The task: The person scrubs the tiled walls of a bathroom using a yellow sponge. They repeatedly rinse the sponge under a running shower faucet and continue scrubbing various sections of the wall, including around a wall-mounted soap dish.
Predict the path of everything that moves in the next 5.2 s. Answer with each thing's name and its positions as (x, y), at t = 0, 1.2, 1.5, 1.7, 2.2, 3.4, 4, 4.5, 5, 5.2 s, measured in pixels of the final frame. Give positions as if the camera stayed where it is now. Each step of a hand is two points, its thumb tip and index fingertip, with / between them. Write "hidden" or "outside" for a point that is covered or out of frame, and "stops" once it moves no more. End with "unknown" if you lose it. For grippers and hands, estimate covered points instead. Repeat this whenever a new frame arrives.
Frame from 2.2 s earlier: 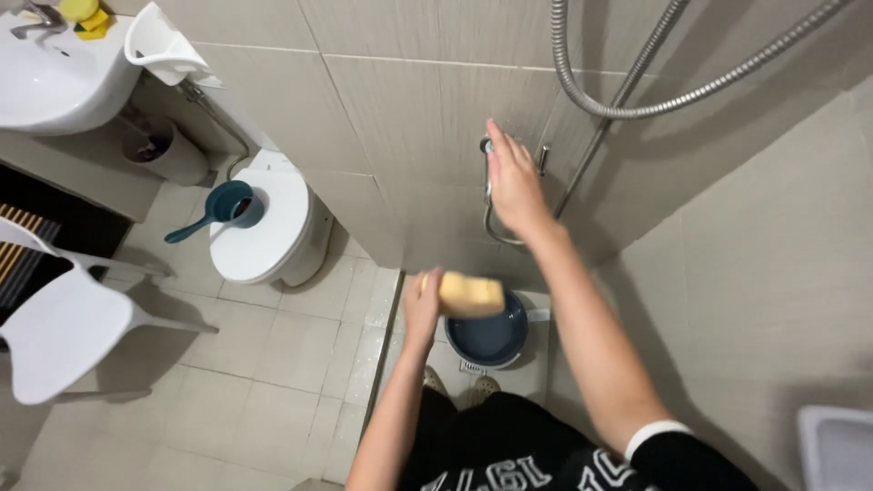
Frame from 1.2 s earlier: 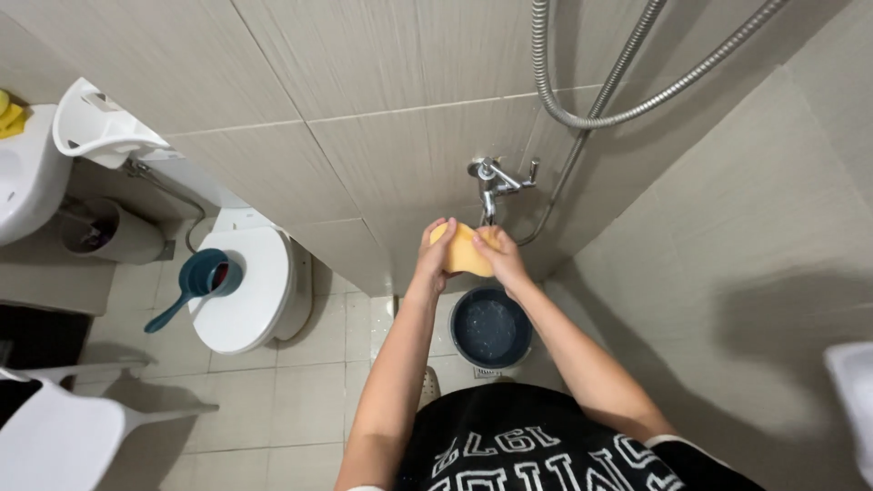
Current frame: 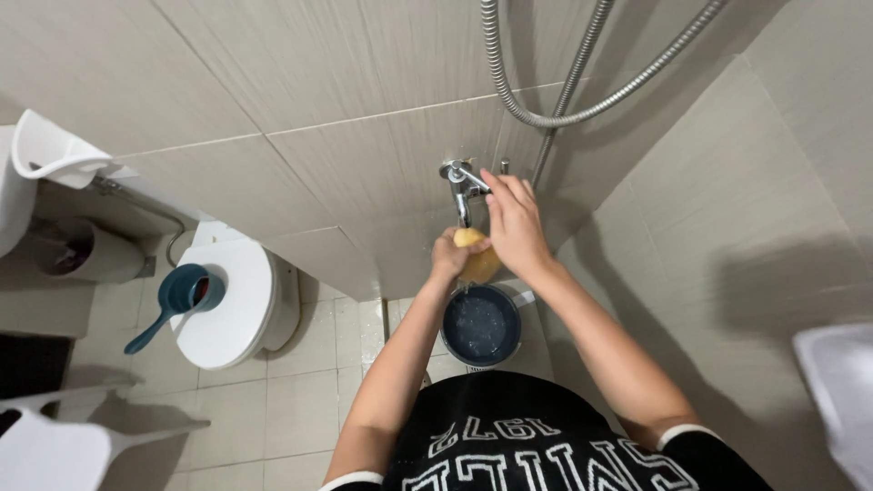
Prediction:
yellow sponge: (476, 255) (459, 269) (469, 283) (460, 274) (457, 294) (679, 430) outside outside outside outside
chrome faucet lever: (473, 179) (449, 177) (449, 177) (449, 177) (449, 177) (449, 177) (449, 177) hidden hidden hidden
left hand: (494, 245)/(472, 234) (459, 234)/(455, 232) (474, 236)/(481, 248) (463, 224)/(473, 243) (430, 255)/(445, 263) (661, 446)/(692, 412) outside outside (831, 287)/(857, 294) (846, 396)/(849, 401)
right hand: (489, 197)/(478, 174) (463, 237)/(452, 247) (446, 303)/(445, 286) (447, 298)/(452, 287) (447, 305)/(450, 273) (640, 454)/(684, 432) outside outside outside outside

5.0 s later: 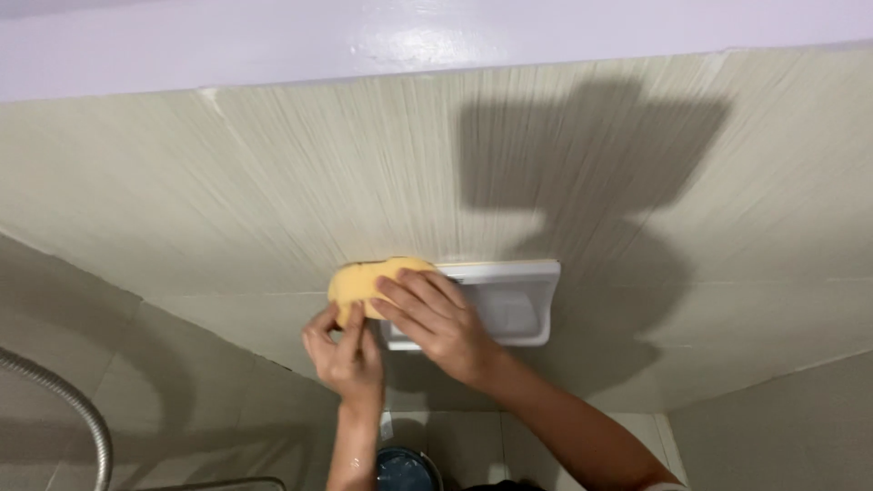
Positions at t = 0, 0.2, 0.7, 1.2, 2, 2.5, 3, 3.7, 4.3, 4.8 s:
yellow sponge: (378, 286) (458, 296) (401, 306) (409, 323) (453, 316) (447, 319) (482, 330) (482, 328) (543, 325) (532, 282)
left hand: (355, 312)/(360, 304) (436, 320)/(439, 320) (395, 312)/(398, 313) (395, 344)/(400, 334) (423, 338)/(415, 312) (445, 320)/(438, 307) (480, 356)/(462, 320) (482, 336)/(474, 323) (529, 359)/(486, 292) (525, 302)/(522, 278)
right hand: (387, 317)/(371, 300) (463, 324)/(452, 314) (417, 316)/(413, 304) (426, 333)/(416, 330) (482, 341)/(473, 315) (464, 327)/(461, 311) (500, 343)/(497, 314) (490, 331)/(500, 319) (544, 362)/(564, 312) (543, 304)/(558, 281)

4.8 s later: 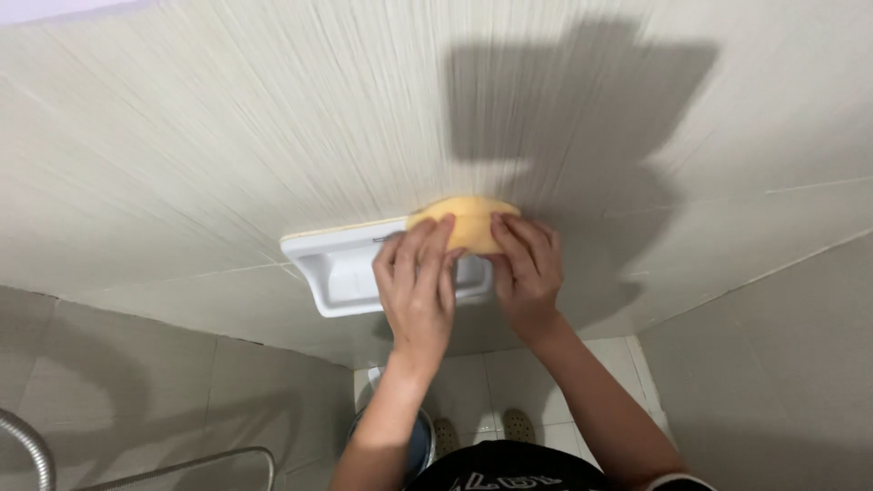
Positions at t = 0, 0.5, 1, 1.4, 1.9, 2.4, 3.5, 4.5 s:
yellow sponge: (467, 225) (478, 269) (422, 264) (409, 284) (360, 276) (352, 293) (331, 300) (387, 288)
left hand: (460, 247)/(452, 222) (470, 273)/(464, 255) (436, 289)/(425, 263) (409, 302)/(402, 281) (368, 290)/(352, 272) (353, 315)/(342, 293) (326, 318)/(327, 313) (397, 312)/(378, 272)
right hand: (483, 247)/(495, 222) (490, 288)/(493, 271) (438, 279)/(437, 265) (425, 303)/(417, 281) (367, 284)/(358, 270) (360, 316)/(348, 294) (362, 301)/(346, 299) (390, 306)/(396, 280)

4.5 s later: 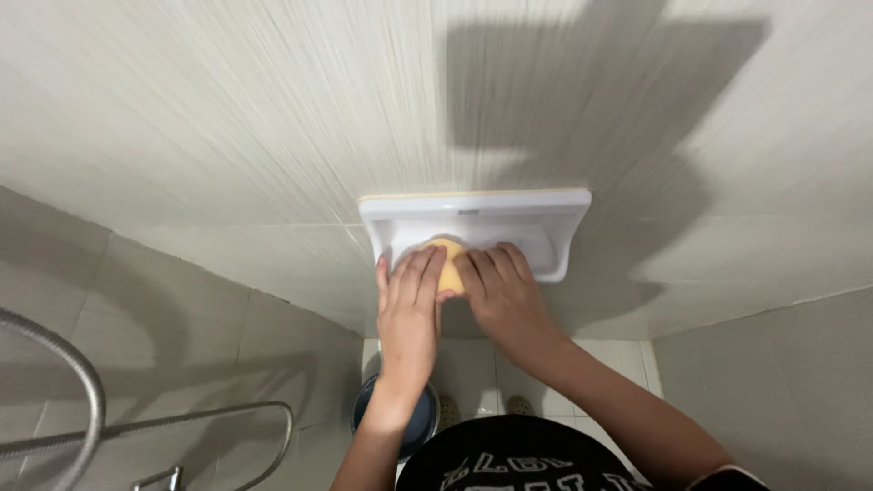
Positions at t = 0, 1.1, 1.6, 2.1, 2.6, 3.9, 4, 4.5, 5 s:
yellow sponge: (449, 266) (488, 265) (501, 283) (457, 260) (420, 264) (403, 212) (462, 208) (527, 206) (374, 239)
left hand: (457, 291)/(441, 248) (487, 260)/(486, 251) (438, 238)/(452, 238) (447, 295)/(463, 253) (419, 293)/(425, 265) (393, 250)/(401, 229) (444, 253)/(460, 231) (510, 245)/(515, 230) (360, 265)/(365, 254)
right hand: (450, 284)/(458, 259) (490, 265)/(491, 254) (496, 339)/(498, 272) (470, 271)/(463, 249) (435, 280)/(436, 266) (421, 251)/(409, 235) (489, 251)/(473, 242) (530, 237)/(530, 240) (392, 266)/(384, 252)

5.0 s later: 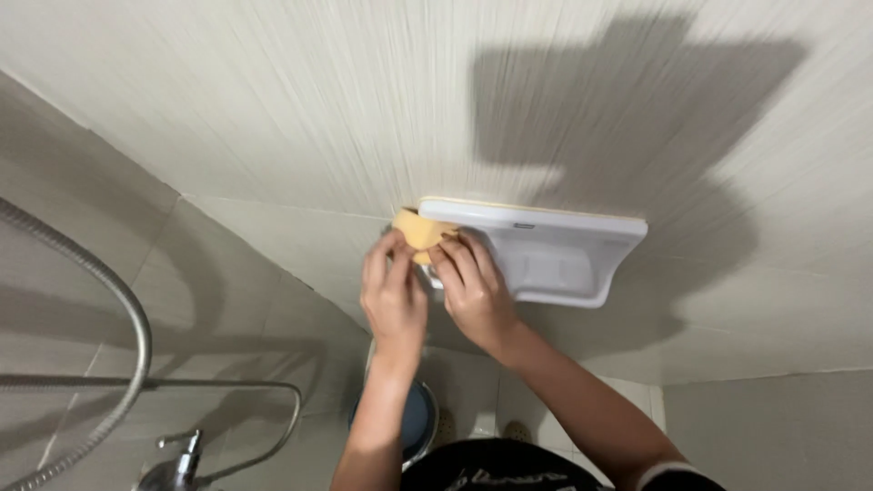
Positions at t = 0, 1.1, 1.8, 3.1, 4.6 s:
yellow sponge: (424, 235) (500, 279) (533, 277) (529, 261) (486, 282)
left hand: (406, 257)/(413, 248) (489, 315)/(499, 287) (508, 302)/(530, 288) (523, 291)/(522, 264) (483, 288)/(479, 281)
right hand: (439, 262)/(432, 248) (513, 298)/(508, 284) (555, 300)/(551, 281) (534, 298)/(528, 263) (495, 301)/(504, 286)

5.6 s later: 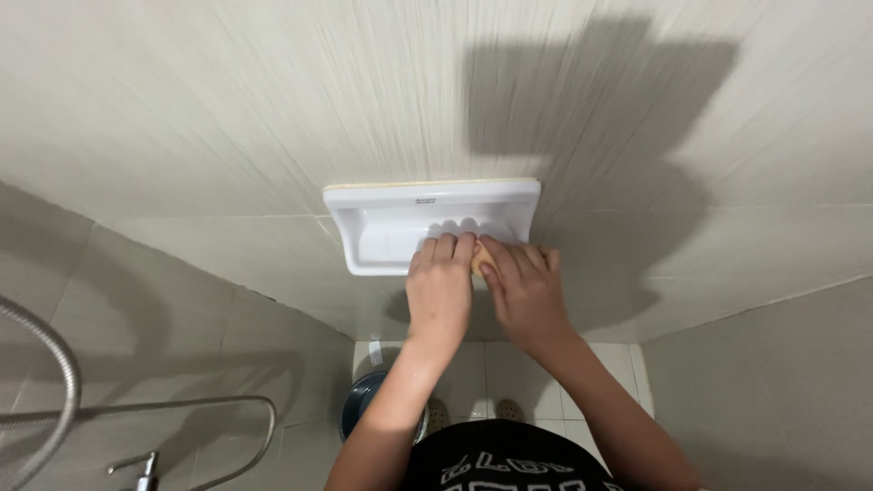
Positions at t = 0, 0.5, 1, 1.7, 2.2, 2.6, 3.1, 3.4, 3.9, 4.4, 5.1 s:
yellow sponge: (482, 259) (422, 251) (436, 286) (390, 257) (457, 222) (456, 180) (350, 194) (477, 224) (481, 247) (510, 309) (548, 199)
left hand: (473, 247)/(469, 244) (427, 260)/(423, 242) (428, 290)/(426, 280) (391, 268)/(388, 266) (431, 249)/(435, 221) (455, 199)/(458, 179) (339, 206)/(337, 189) (460, 231)/(469, 219) (482, 235)/(472, 222) (487, 292)/(479, 280) (560, 231)/(572, 201)
right hand: (482, 268)/(483, 238) (424, 273)/(430, 248) (452, 288)/(439, 274) (403, 264)/(399, 254) (476, 252)/(482, 232) (467, 192)/(468, 180) (385, 202)/(360, 181) (504, 228)/(491, 215) (495, 248)/(490, 235) (514, 302)/(512, 286) (555, 243)/(566, 201)

